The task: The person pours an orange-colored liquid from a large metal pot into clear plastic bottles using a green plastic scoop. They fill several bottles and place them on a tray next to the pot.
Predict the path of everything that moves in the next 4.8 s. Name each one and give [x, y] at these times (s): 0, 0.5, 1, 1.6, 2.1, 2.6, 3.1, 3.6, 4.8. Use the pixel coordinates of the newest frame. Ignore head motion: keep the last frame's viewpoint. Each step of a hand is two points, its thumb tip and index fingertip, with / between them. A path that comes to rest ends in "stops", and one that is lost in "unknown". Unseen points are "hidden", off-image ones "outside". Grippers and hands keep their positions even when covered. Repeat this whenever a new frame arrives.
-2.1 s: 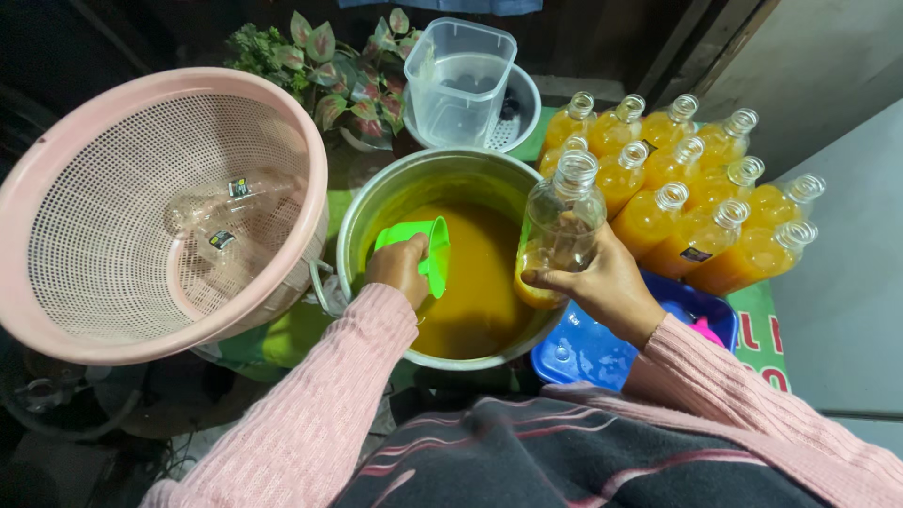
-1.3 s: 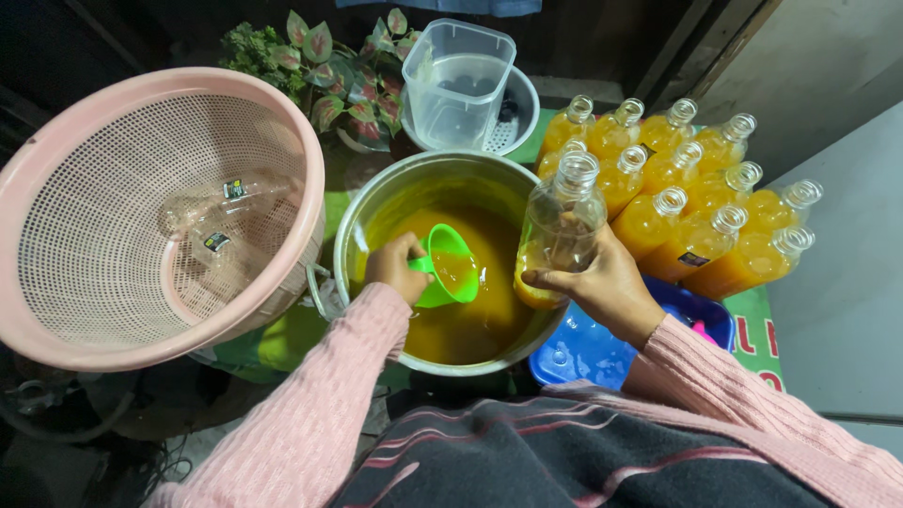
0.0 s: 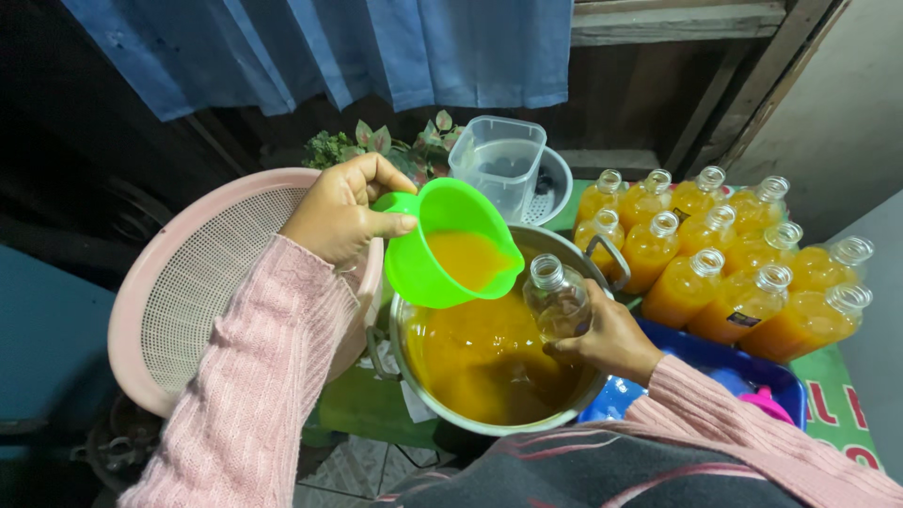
clear plastic bottle: [559, 303] [558, 306] [559, 309] [557, 313] [556, 314] [556, 316] stops
left hand: [414, 222]/[410, 192] [431, 220]/[431, 190] [442, 218]/[441, 188] [442, 219]/[448, 190] [447, 220]/[453, 190] [449, 220]/[455, 191] [450, 220]/[458, 191] [453, 222]/[460, 192] [465, 222]/[474, 194]
right hand: [551, 348]/[568, 287] [551, 354]/[567, 291] [550, 356]/[564, 288] [551, 360]/[564, 291] [550, 362]/[563, 295] stops

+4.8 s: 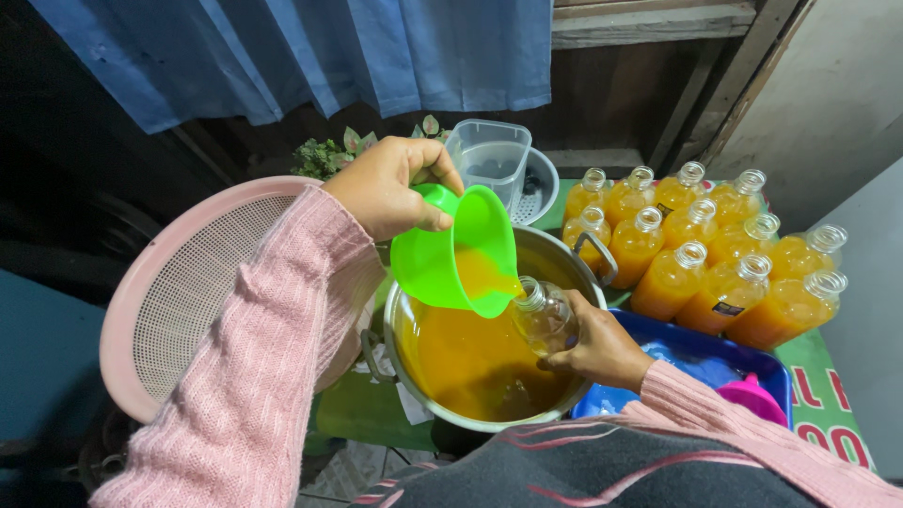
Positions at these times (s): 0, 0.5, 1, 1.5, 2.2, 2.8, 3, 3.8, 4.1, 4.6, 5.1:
green plastic scoop: [454, 251] [456, 251] [457, 250] [459, 250] [464, 252] [469, 253] [471, 253] [492, 264] [499, 267] [458, 260] [492, 288]
clear plastic bottle: [543, 319] [544, 320] [542, 321] [542, 322] [543, 325] [543, 325] [543, 325] [540, 323] [539, 321] [562, 285] [651, 266]
left hand: [450, 225]/[459, 197] [455, 224]/[463, 196] [459, 224]/[468, 194] [462, 223]/[473, 195] [468, 224]/[479, 197] [476, 227]/[489, 198] [480, 229]/[493, 196] [497, 227]/[522, 205] [495, 229]/[523, 206] [434, 242]/[417, 229] [456, 286]/[442, 281]
right hand: [543, 365]/[551, 300] [544, 366]/[550, 299] [544, 365]/[550, 299] [543, 365]/[549, 299] [543, 368]/[549, 299] [543, 370]/[549, 300] [543, 368]/[549, 300] [542, 369]/[548, 299] [541, 366]/[547, 299] [548, 322]/[568, 271] [632, 302]/[674, 252]

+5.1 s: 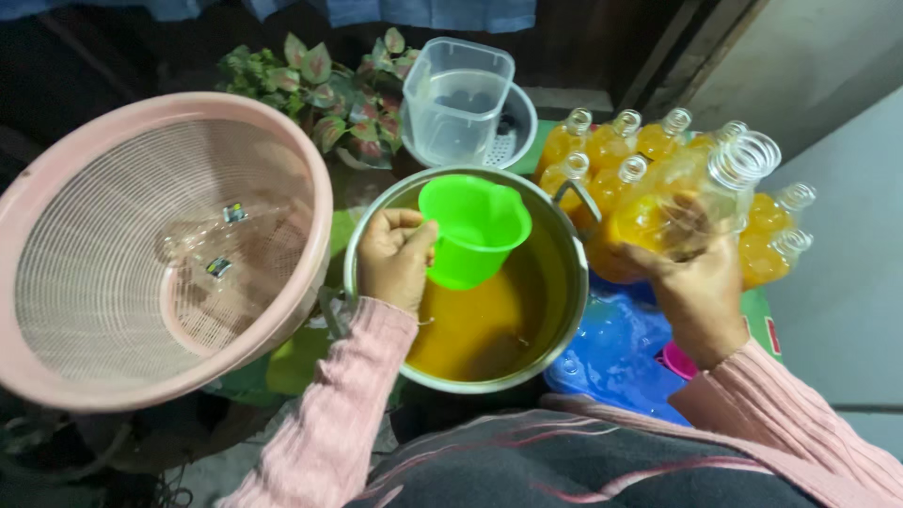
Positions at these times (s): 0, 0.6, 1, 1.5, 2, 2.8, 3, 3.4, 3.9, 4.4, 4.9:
green plastic scoop: [471, 230] [638, 265] [635, 263] [618, 264] [618, 264] [618, 264] [618, 264] [618, 264] [618, 264] [618, 264] [631, 257]
clear plastic bottle: [674, 212] [703, 312] [714, 322] stops
left hand: [436, 226]/[420, 221] [641, 327]/[633, 308] [658, 319]/[629, 327] [741, 127]/outside [671, 155]/[599, 8] [580, 170]/[516, 15] [543, 183]/[480, 31] [511, 209]/[455, 69] [523, 203]/[465, 69] [598, 224]/[571, 245] [625, 302]/[610, 300]
right hand: [628, 250]/[676, 197] [661, 327]/[700, 302] [740, 266]/[812, 233] [726, 166]/[832, 7] [687, 172]/[777, 27] [585, 188]/[659, 65] [546, 196]/[619, 80] [517, 217]/[586, 116] [527, 215]/[598, 110] [649, 228]/[642, 197] [609, 304]/[621, 295]

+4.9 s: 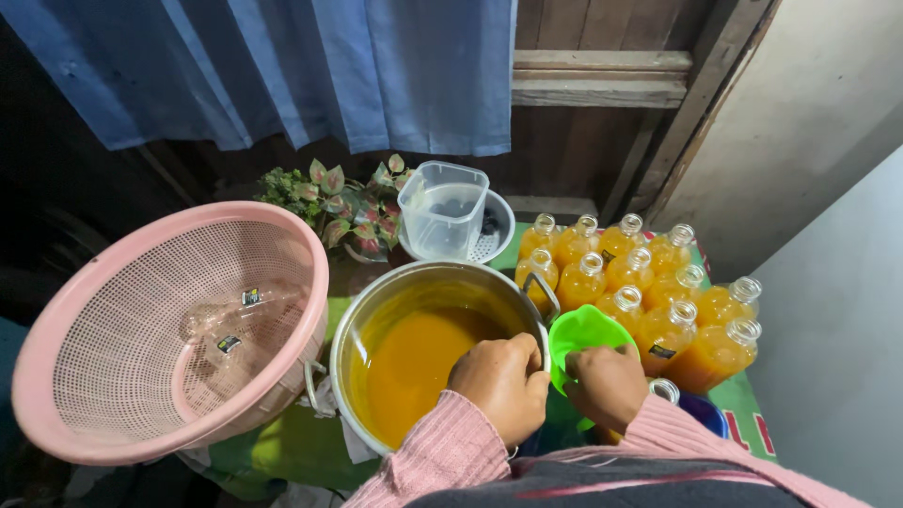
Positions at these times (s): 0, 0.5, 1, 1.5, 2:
green plastic scoop: [586, 343] [584, 303] [470, 304] [457, 305] [458, 340]
left hand: [544, 376]/[534, 375] [556, 342]/[517, 325] [462, 310]/[434, 319] [426, 326]/[388, 319] [410, 376]/[375, 320]
right hand: [564, 388]/[577, 380] [577, 336]/[589, 333] [505, 336]/[528, 281] [481, 337]/[480, 356] [474, 368]/[490, 355]

